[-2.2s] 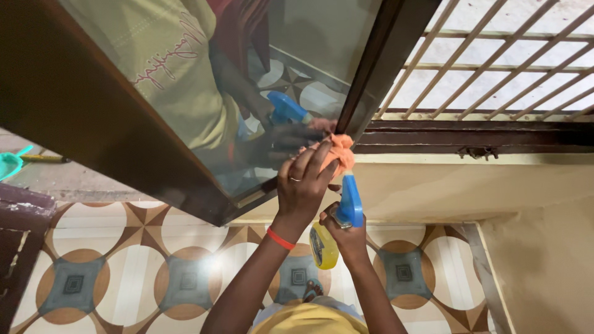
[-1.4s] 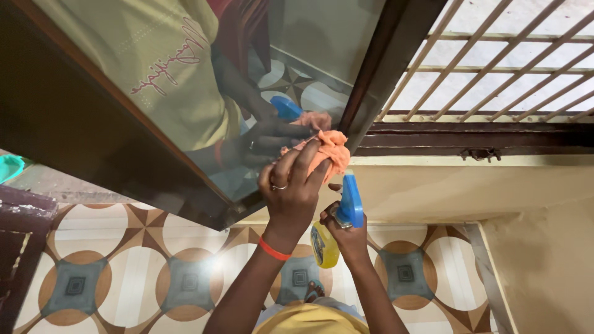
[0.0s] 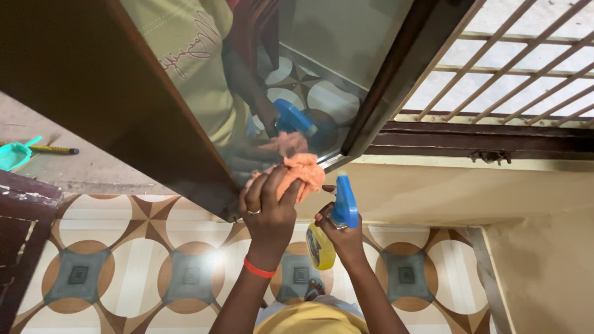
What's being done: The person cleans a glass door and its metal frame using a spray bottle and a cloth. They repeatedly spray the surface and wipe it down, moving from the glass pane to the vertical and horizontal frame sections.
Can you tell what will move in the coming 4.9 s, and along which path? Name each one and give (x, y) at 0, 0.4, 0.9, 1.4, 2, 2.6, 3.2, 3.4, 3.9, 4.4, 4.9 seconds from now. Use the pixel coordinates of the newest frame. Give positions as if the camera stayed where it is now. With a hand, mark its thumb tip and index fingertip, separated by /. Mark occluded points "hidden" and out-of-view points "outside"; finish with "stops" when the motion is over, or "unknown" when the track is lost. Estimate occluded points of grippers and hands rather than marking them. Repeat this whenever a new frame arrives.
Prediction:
orange cleaning cloth: (297, 175) (290, 176) (291, 186) (294, 190) (318, 175) (328, 167) (353, 156) (347, 162) (335, 154) (319, 152) (306, 171)
yellow spray bottle with blue trigger head: (333, 224) (331, 222) (332, 221) (335, 223) (341, 224) (345, 222) (349, 222) (350, 223) (344, 221) (341, 220) (338, 220)
left hand: (290, 180)/(297, 177) (285, 187)/(290, 186) (286, 195)/(291, 194) (292, 198)/(297, 197) (318, 183)/(321, 176) (325, 177)/(332, 169) (350, 172)/(354, 162) (344, 174)/(347, 163) (330, 167)/(335, 160) (311, 167)/(316, 160) (302, 179)/(308, 170)
right hand: (319, 217)/(325, 190) (318, 218)/(324, 190) (316, 216)/(325, 187) (320, 217)/(327, 191) (328, 220)/(335, 192) (331, 216)/(338, 191) (337, 216)/(339, 215) (336, 216)/(339, 214) (330, 216)/(338, 189) (328, 219)/(334, 187) (324, 217)/(330, 188)

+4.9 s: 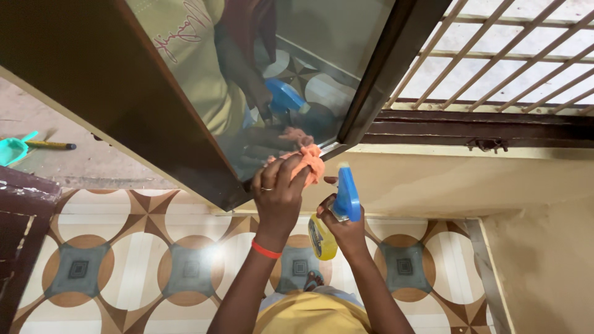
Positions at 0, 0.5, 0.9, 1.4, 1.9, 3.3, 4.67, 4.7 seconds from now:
orange cleaning cloth: (303, 165) (280, 177) (286, 160) (292, 171) (292, 181) (301, 156) (349, 126) (351, 125)
yellow spray bottle with blue trigger head: (335, 214) (330, 216) (325, 217) (324, 215) (325, 212) (335, 214) (348, 214) (348, 214)
left hand: (299, 173)/(305, 164) (280, 180)/(284, 177) (284, 170)/(287, 169) (290, 181)/(292, 178) (292, 190)/(294, 185) (299, 170)/(302, 163) (341, 145)/(344, 137) (344, 143)/(347, 135)
right hand: (321, 211)/(327, 182) (314, 214)/(321, 183) (311, 217)/(314, 189) (314, 215)/(315, 206) (311, 211)/(318, 189) (318, 212)/(327, 180) (336, 210)/(348, 177) (336, 208)/(347, 179)

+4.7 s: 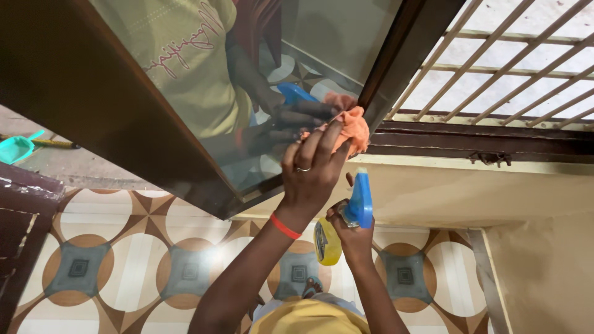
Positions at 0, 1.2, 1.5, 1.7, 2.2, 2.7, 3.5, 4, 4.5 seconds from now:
orange cleaning cloth: (346, 132) (306, 170) (292, 161) (289, 173) (341, 136) (329, 151) (340, 157) (348, 140) (365, 106)
yellow spray bottle with blue trigger head: (343, 219) (331, 226) (331, 228) (328, 227) (345, 227) (356, 225) (372, 207) (414, 181) (453, 134)
left hand: (340, 149)/(342, 141) (302, 179)/(307, 173) (289, 170)/(292, 170) (287, 180)/(292, 179) (336, 150)/(339, 145) (321, 162)/(328, 155) (331, 167)/(337, 159) (344, 157)/(344, 142) (364, 125)/(360, 105)
right hand: (332, 214)/(343, 185) (313, 221)/(321, 193) (314, 226)/(321, 194) (309, 225)/(317, 195) (328, 224)/(337, 194) (338, 221)/(347, 193) (352, 199)/(370, 173) (394, 175)/(406, 148) (428, 131)/(441, 101)

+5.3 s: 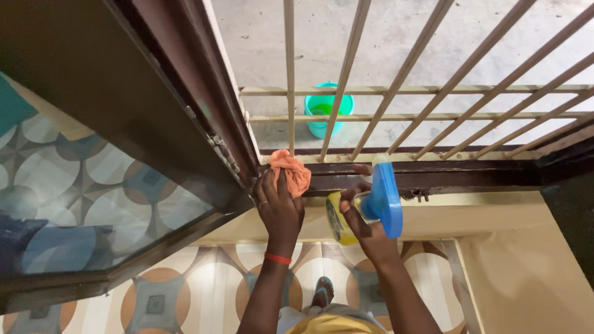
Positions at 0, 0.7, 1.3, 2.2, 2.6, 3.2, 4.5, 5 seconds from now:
orange cleaning cloth: (289, 173) (284, 158) (296, 141) (295, 135) (294, 140) (290, 128) stops
yellow spray bottle with blue trigger head: (366, 206) (349, 192) (339, 185) (336, 182) (336, 178) stops
left hand: (293, 189)/(281, 169) (286, 177)/(271, 153) (299, 154)/(283, 135) (296, 146)/(281, 123) (294, 149)/(287, 131) (286, 127)/(299, 118) (299, 138)/(294, 127) (297, 130)/(291, 118)
right hand: (341, 202)/(356, 167) (324, 191)/(337, 157) (317, 182)/(332, 147) (314, 175)/(336, 157) (312, 169)/(336, 142) (322, 169)/(340, 146) (319, 170)/(338, 138) (318, 173)/(340, 146)

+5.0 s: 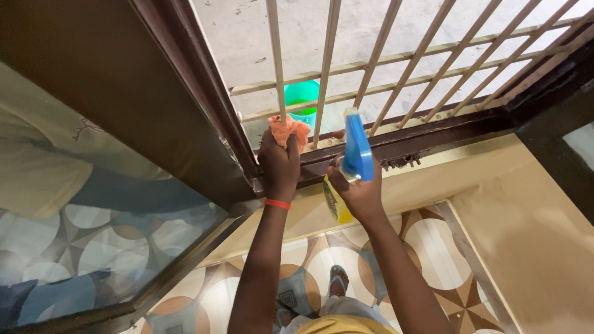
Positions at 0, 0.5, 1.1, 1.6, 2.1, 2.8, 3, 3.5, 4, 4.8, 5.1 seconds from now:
orange cleaning cloth: (289, 133) (284, 135) (288, 142) (274, 131) (265, 142) (264, 132) (263, 130) (261, 126) (268, 132) (272, 119) (274, 126)
left hand: (293, 133)/(284, 122) (290, 134)/(284, 126) (295, 142)/(280, 136) (273, 132)/(272, 119) (253, 133)/(255, 120) (244, 122)/(255, 109) (247, 120)/(255, 109) (240, 122)/(247, 105) (264, 118)/(266, 112) (284, 134)/(268, 110) (282, 137)/(271, 116)
right hand: (327, 169)/(339, 139) (326, 168)/(338, 130) (332, 171)/(337, 139) (329, 174)/(336, 142) (329, 170)/(338, 141) (329, 171)/(339, 141) (328, 171)/(338, 140) (329, 171)/(339, 139) (329, 173)/(335, 151) (329, 175)/(340, 140) (331, 175)/(341, 142)

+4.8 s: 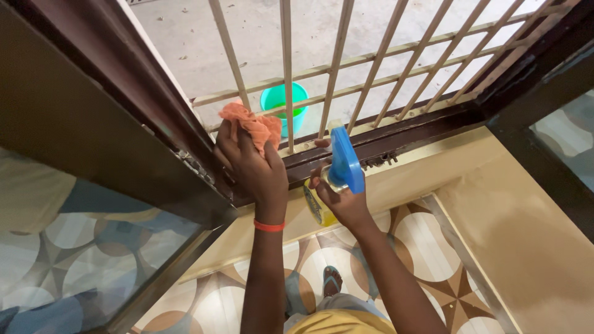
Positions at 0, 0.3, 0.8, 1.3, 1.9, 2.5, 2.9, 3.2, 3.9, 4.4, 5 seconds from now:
orange cleaning cloth: (251, 126) (255, 133) (250, 130) (252, 142) (267, 152) (265, 155) (269, 169) (287, 144) (299, 142) (299, 127) (295, 139)
yellow spray bottle with blue trigger head: (334, 179) (334, 179) (335, 180) (333, 181) (334, 180) (337, 179) (337, 178) (340, 179) (340, 177) (338, 178) (355, 171)
left hand: (265, 140)/(247, 118) (264, 144)/(250, 124) (263, 149)/(250, 122) (259, 148)/(232, 139) (277, 158)/(251, 149) (270, 162)/(255, 155) (277, 173)/(255, 168) (291, 150)/(283, 136) (303, 143)/(300, 133) (305, 127)/(303, 121) (303, 137)/(301, 131)
right hand: (313, 179)/(321, 143) (315, 179)/(323, 145) (314, 178)/(321, 147) (312, 180)/(321, 145) (314, 180)/(321, 147) (318, 178)/(325, 146) (318, 178)/(326, 146) (319, 178)/(325, 152) (321, 179)/(326, 151) (318, 180)/(321, 152) (337, 174)/(345, 145)

